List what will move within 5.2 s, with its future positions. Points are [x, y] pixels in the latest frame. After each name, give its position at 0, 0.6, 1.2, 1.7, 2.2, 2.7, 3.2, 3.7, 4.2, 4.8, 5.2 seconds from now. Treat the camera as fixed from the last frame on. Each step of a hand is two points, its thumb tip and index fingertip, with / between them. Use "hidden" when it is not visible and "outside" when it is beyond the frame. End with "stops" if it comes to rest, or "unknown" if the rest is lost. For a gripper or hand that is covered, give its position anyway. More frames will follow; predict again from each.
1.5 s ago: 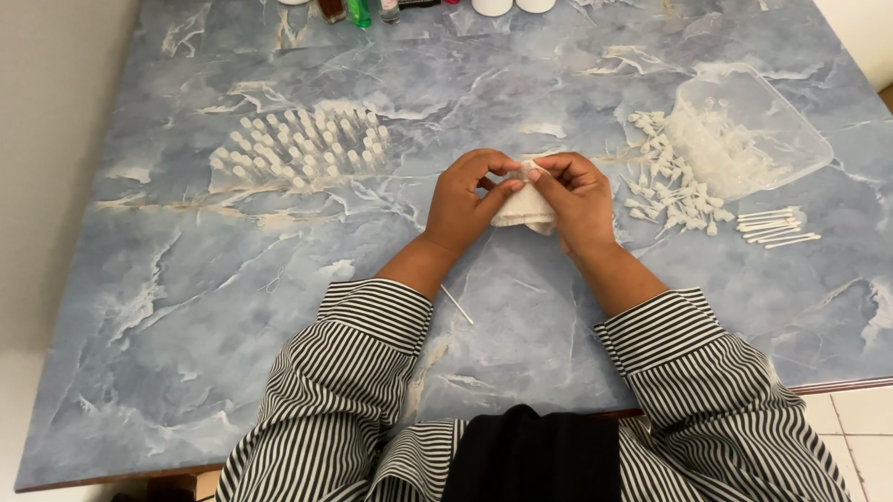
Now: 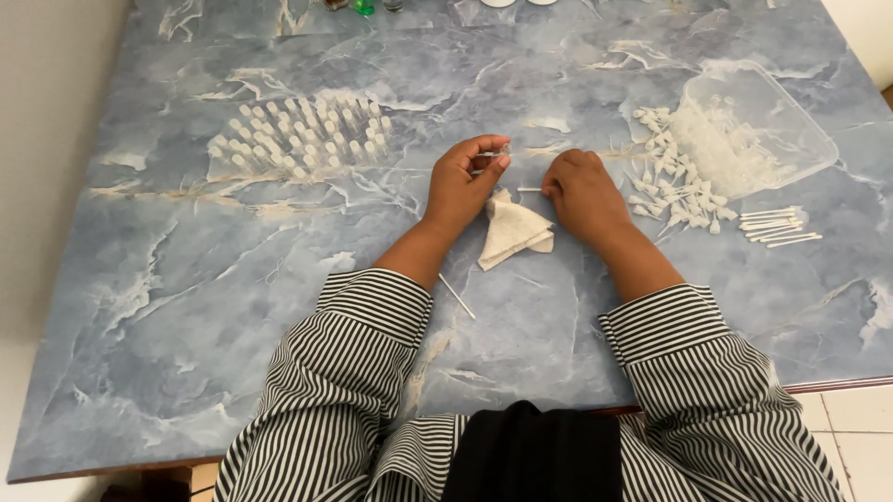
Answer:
small clear glass vial: [493, 153] [498, 168] stops
white cotton swab: [536, 190] [529, 167] [519, 175] [518, 178] [518, 170] [519, 170] [516, 178] [517, 174] [517, 174] [518, 176] [527, 168]
left hand: [506, 157]/[504, 139] [515, 175]/[516, 155] [519, 183]/[520, 157] [520, 184]/[520, 159] [513, 178]/[515, 158] [511, 176]/[515, 161] [510, 179]/[515, 165] [511, 178]/[514, 163] [513, 180]/[517, 164] [512, 180]/[516, 165] [509, 177]/[511, 160]
right hand: [545, 191]/[549, 189] [544, 167]/[553, 168] [532, 174]/[534, 145] [531, 182]/[536, 141] [533, 174]/[531, 171] [534, 175]/[536, 177] [530, 182]/[531, 179] [531, 177]/[529, 177] [530, 180]/[533, 178] [536, 184]/[532, 180] [544, 173]/[542, 171]

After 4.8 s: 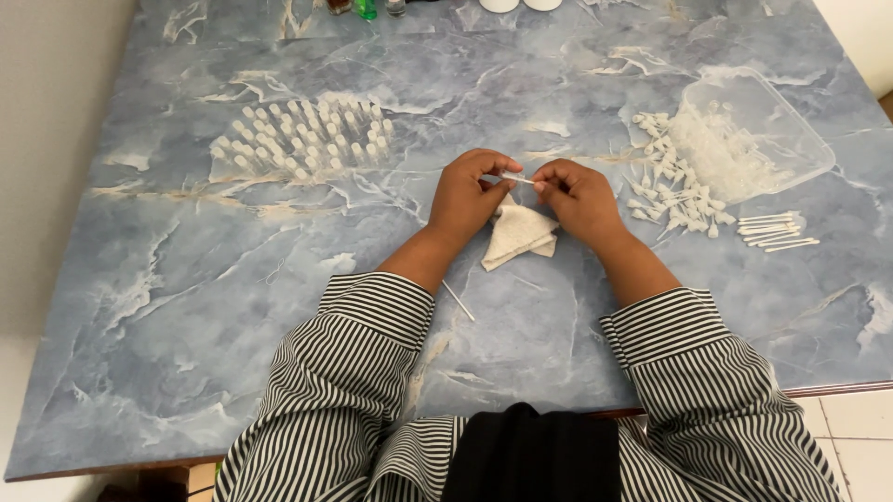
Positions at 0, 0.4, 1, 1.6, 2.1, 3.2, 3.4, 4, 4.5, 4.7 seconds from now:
white cotton swab: [520, 179] [529, 170] [545, 166] [512, 217] [522, 219] stops
left hand: [514, 182]/[519, 168] [511, 179]/[514, 162] [508, 169]/[506, 153] [515, 178]/[514, 157] [515, 188]/[516, 169] [515, 198]/[519, 166] [507, 195]/[517, 158] [602, 160]/[617, 142] [619, 163]/[626, 160] [619, 159]/[627, 159]
right hand: [538, 187]/[534, 183] [546, 176]/[545, 174] [554, 170]/[552, 170] [509, 220]/[506, 212] [526, 201]/[520, 174] [523, 202]/[518, 179] [531, 194]/[526, 175] [662, 154]/[654, 148] [645, 173]/[644, 165] [648, 172]/[644, 166]

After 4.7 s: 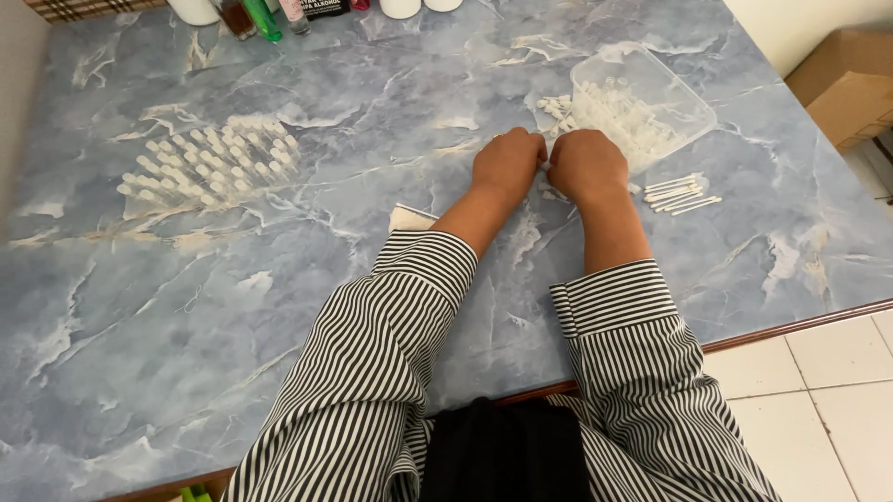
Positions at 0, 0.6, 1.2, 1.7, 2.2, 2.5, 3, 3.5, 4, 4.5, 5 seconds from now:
white cotton swab: [421, 241] [421, 241] [421, 241] [421, 241] [421, 241] [421, 241] [421, 241] [421, 241] [429, 230] [434, 209] [426, 197]
translucent vial stopper with thin stem: hidden [513, 140] [421, 204] [423, 207] [425, 208] [425, 214] [418, 205] [413, 201] [390, 189] [386, 187] [394, 188]
left hand: [527, 164]/[535, 163] [506, 143]/[507, 129] [421, 212]/[422, 195] [419, 215]/[417, 201] [417, 218]/[412, 199] [422, 223]/[420, 201] [417, 217]/[413, 188] [415, 210]/[413, 189] [394, 194]/[393, 180] [387, 190]/[386, 175] [397, 194]/[396, 179]
right hand: [557, 173]/[556, 167] [517, 149]/[524, 143] [428, 212]/[429, 202] [432, 217]/[433, 204] [441, 204]/[439, 199] [426, 217]/[426, 210] [428, 212]/[426, 206] [430, 212]/[427, 203] [442, 229]/[442, 217] [451, 208]/[456, 208] [446, 198]/[451, 200]

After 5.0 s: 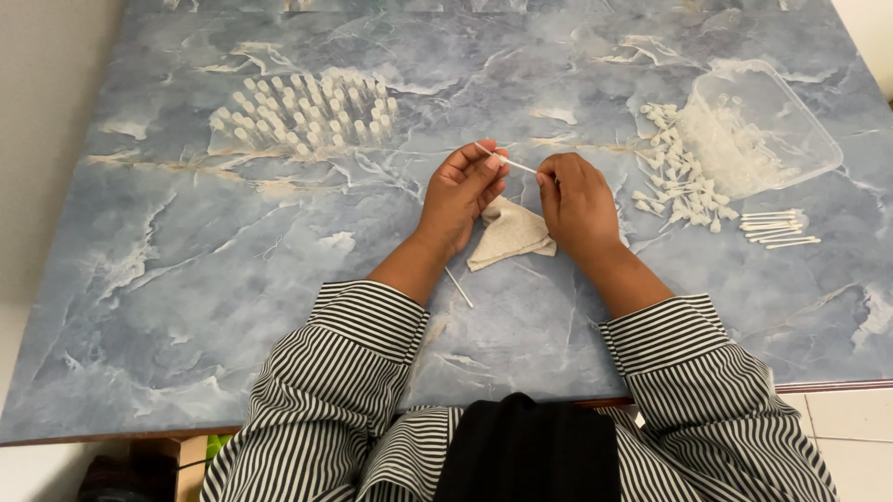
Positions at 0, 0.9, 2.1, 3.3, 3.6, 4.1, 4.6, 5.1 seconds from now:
white cotton swab: [525, 167] [523, 172] [526, 206] stops
translucent vial stopper with thin stem: [491, 153] [493, 156] [504, 163] [523, 180] [524, 177] [524, 170] [521, 180] [510, 169]
left hand: [495, 159]/[494, 144] [499, 161]/[498, 148] [507, 170]/[504, 151] [521, 189]/[519, 164] [521, 187]/[519, 162] [520, 184]/[517, 157] [521, 184]/[513, 157] [502, 168]/[496, 149]
right hand: [540, 173]/[543, 176] [534, 176]/[532, 177] [538, 183]/[537, 161] [537, 175]/[539, 180] [535, 177]/[537, 169] [532, 182]/[534, 156] [531, 186]/[530, 183] [504, 230]/[509, 202]

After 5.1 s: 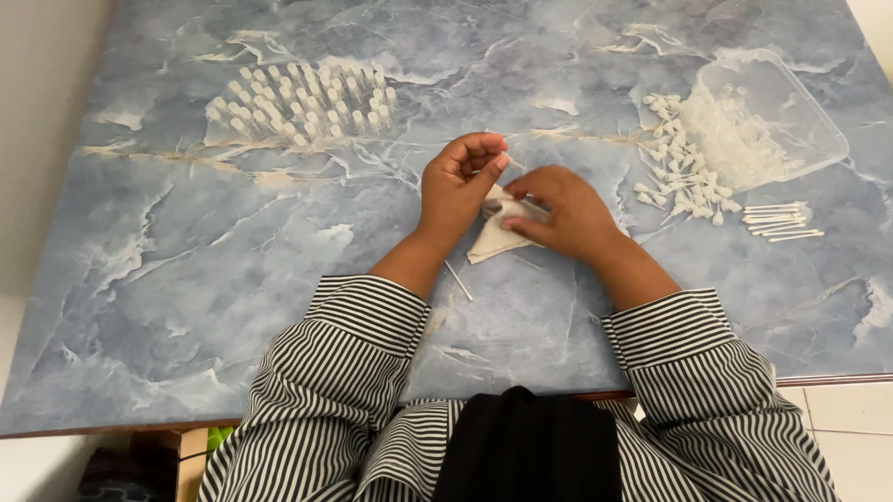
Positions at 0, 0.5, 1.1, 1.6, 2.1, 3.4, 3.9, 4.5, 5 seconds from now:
white cloth: [502, 227] [564, 157] [535, 184] [528, 185] [528, 184] [525, 217] [520, 240] stops
translucent vial stopper with thin stem: [511, 159] [514, 153] [515, 161] [514, 160] [507, 157] [505, 156] [526, 166] [535, 153] [538, 157]
left hand: [504, 158]/[497, 138] [511, 159]/[504, 143] [517, 166]/[510, 151] [512, 164]/[503, 153] [502, 152]/[502, 142] [503, 161]/[500, 129] [519, 177]/[515, 138] [518, 173]/[518, 152] [518, 167]/[520, 147]
right hand: [504, 221]/[510, 193] [595, 150]/[589, 148] [552, 157]/[531, 167] [533, 174]/[540, 156] [536, 173]/[545, 160] [514, 203]/[519, 187] [536, 165]/[541, 154] [540, 159]/[547, 145] [553, 162]/[551, 154]

